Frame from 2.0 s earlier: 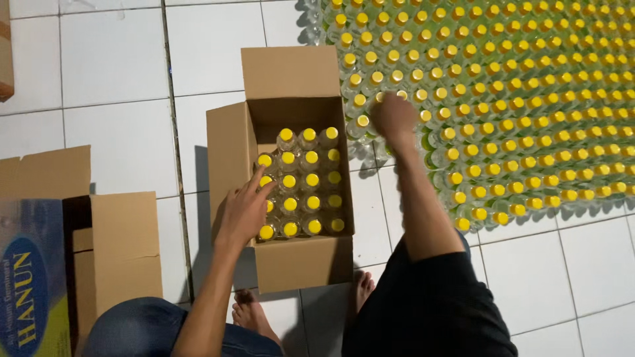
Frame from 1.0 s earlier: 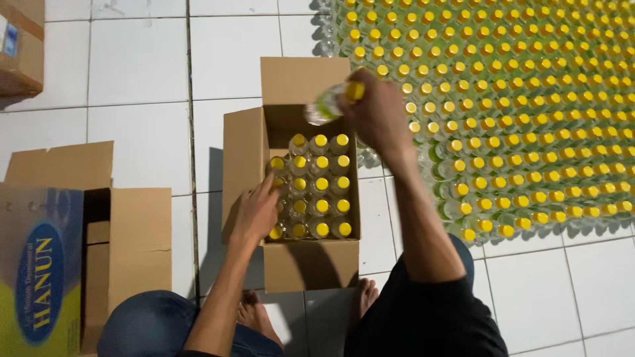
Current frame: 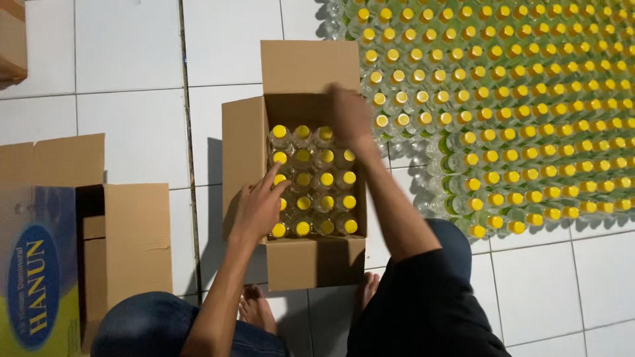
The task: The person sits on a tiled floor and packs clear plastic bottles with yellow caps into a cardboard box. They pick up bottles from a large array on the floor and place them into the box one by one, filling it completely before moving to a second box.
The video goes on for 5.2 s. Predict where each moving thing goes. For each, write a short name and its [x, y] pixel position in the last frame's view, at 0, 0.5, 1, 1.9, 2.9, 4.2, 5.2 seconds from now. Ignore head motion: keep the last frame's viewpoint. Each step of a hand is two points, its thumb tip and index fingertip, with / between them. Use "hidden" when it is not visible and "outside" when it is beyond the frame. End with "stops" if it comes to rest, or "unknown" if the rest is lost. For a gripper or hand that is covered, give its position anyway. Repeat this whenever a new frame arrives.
clear bottle with yellow cap: [381, 122] [378, 124] [410, 86] [351, 110] stops
clear bottle with yellow cap: [403, 121] [403, 121] [403, 121] [403, 121] [406, 117] [330, 111] [327, 111]
clear bottle with yellow cap: [378, 101] [378, 101] [378, 101] [378, 101] [378, 101] [378, 101] [369, 85]
left hand: [277, 199]/[288, 184] [278, 201]/[289, 185] [280, 200]/[290, 180] [283, 199]/[294, 185] [282, 198]/[291, 182] [287, 195]/[294, 181] [289, 194]/[295, 181]
right hand: [323, 118]/[326, 114] [369, 130]/[381, 121] [403, 72]/[416, 69] [353, 109]/[354, 106] [398, 114]/[411, 110] [337, 105]/[339, 97] [369, 79]/[378, 66]

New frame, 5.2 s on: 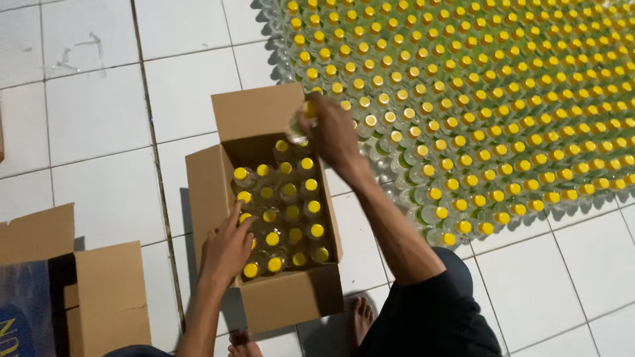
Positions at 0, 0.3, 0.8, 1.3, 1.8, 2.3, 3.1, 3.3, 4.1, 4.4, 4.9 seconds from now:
clear bottle with yellow cap: [303, 121] [252, 150] [253, 148] [262, 150] [256, 151] stops
clear bottle with yellow cap: hidden [330, 133] [330, 133] [330, 133] [329, 134] [340, 109] [238, 154] stops
left hand: [251, 232]/[256, 218] [249, 233]/[252, 221] [248, 239]/[250, 230] [246, 237]/[252, 224] [246, 235]/[252, 219] [246, 239]/[254, 222] [246, 241]/[248, 229] [244, 243]/[247, 234] [243, 253]/[222, 231] [238, 253]/[227, 238] [239, 254]/[230, 240]
right hand: [300, 117]/[306, 104] [250, 154]/[249, 140] [247, 150]/[247, 142] [261, 150]/[263, 146] [323, 132]/[334, 124] [328, 103]/[341, 101] [234, 165]/[235, 154] [237, 166]/[236, 160] [328, 238]/[332, 217] [328, 246]/[330, 222] [328, 246]/[323, 223]

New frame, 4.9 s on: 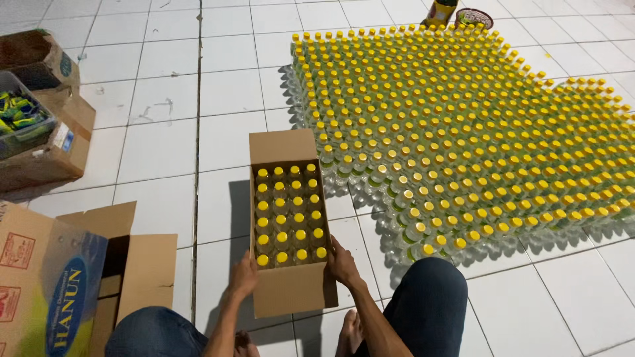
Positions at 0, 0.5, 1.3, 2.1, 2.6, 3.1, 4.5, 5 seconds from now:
open cardboard box of bottles: [290, 218] [289, 219] [289, 221] [279, 189] [271, 155] [267, 135] stops
cardboard box with HANUN print: [48, 286] [48, 286] [48, 286] [48, 286] [48, 286] [48, 286] [268, 248] [295, 280]
left hand: [255, 258]/[249, 249] [255, 262]/[253, 254] [258, 264]/[261, 274] [252, 236]/[243, 239] [244, 188]/[235, 195] [239, 161]/[226, 171] [290, 323]/[305, 308] [236, 303]/[261, 308]
right hand: [329, 249]/[327, 232] [330, 255]/[333, 240] [332, 253]/[325, 243] [316, 218]/[317, 208] [305, 185]/[308, 179] [296, 159]/[298, 161] [387, 250]/[369, 201] [349, 333]/[374, 302]

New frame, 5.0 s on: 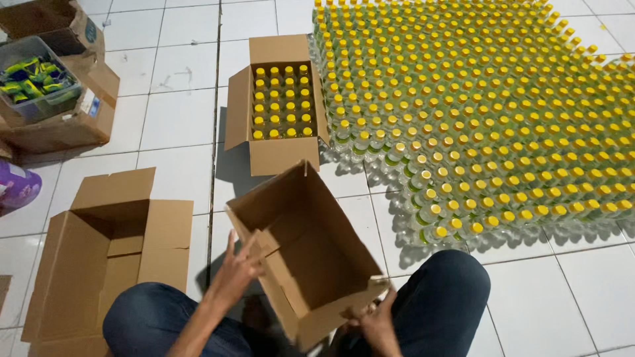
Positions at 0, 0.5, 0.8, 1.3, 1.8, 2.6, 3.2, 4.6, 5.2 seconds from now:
cardboard box with HANUN print: [303, 253] [312, 239] [311, 237] [304, 237] [311, 230] [302, 229] [299, 229] [299, 236] [301, 241]
left hand: [243, 270]/[267, 278] [251, 222]/[226, 204] [272, 248]/[252, 242] [262, 235]/[247, 232] [252, 229]/[256, 238] [238, 226]/[238, 229] [261, 218]/[239, 215] [321, 339]/[329, 282] [314, 305]/[316, 312]
right hand: [352, 308]/[379, 280] [354, 288]/[375, 276] [365, 259]/[386, 268] [351, 247]/[352, 227] [348, 247]/[350, 229] [358, 223]/[358, 217] [338, 212]/[357, 202] [337, 232]/[341, 222] [322, 204]/[305, 177]

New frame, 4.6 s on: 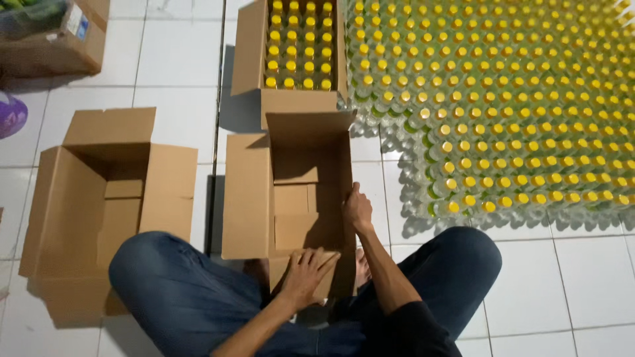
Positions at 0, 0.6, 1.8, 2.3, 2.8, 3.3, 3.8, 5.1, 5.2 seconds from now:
cardboard box with HANUN print: [310, 198] [312, 203] [310, 194] [316, 184] [319, 186] stops
clear bottle with yellow cap: [469, 202] [469, 202] [469, 202] [469, 202] [469, 202] hidden hidden [463, 185] [467, 185]
left hand: [325, 300]/[337, 248] [317, 266]/[318, 272] [311, 259]/[313, 265] [317, 245]/[320, 253] [323, 251]/[329, 243] [324, 233]/[326, 225] [338, 228]/[342, 224] [287, 232]/[295, 227] [289, 232]/[294, 228]
right hand: [348, 197]/[353, 188] [338, 168]/[326, 138] [321, 139]/[318, 136] [348, 156]/[346, 149] [358, 200]/[368, 177] [444, 201]/[457, 202] [437, 206]/[451, 202] [455, 184]/[454, 179] [466, 189]/[467, 182]

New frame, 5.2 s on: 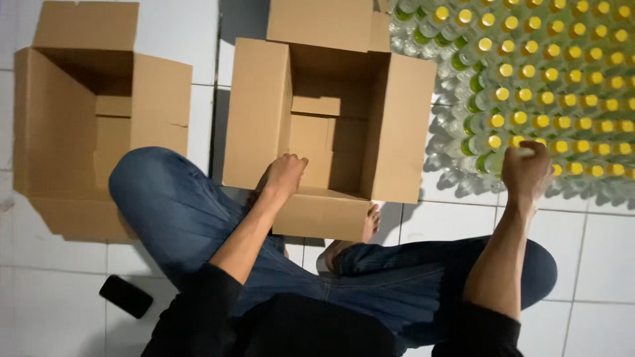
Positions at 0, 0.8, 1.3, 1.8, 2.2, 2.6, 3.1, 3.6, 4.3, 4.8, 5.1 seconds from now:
clear bottle with yellow cap: [516, 147] [507, 170] [356, 162] [319, 180] [318, 181] [325, 185] [319, 190] stops
clear bottle with yellow cap: [489, 143] [489, 143] [489, 143] [489, 143] [489, 143] [486, 148] [489, 159] [360, 157] [336, 187] stops
left hand: [295, 173]/[301, 171] [401, 174]/[412, 159] [372, 181]/[367, 151] [327, 191]/[322, 172] [325, 192]/[324, 174] [339, 194]/[329, 174] [380, 167]/[392, 141] [375, 174]/[375, 139] [343, 198]/[344, 178] [342, 162]/[338, 156] [343, 162]/[340, 162]
right hand: [514, 151]/[517, 143] [498, 172]/[521, 166] [428, 180]/[445, 143] [476, 143]/[479, 136] [498, 141]/[500, 136] [480, 146]/[495, 137] [477, 160]/[499, 150] [401, 183]/[419, 137] [413, 137]/[414, 128] [494, 130]/[514, 123] [476, 133]/[500, 125]

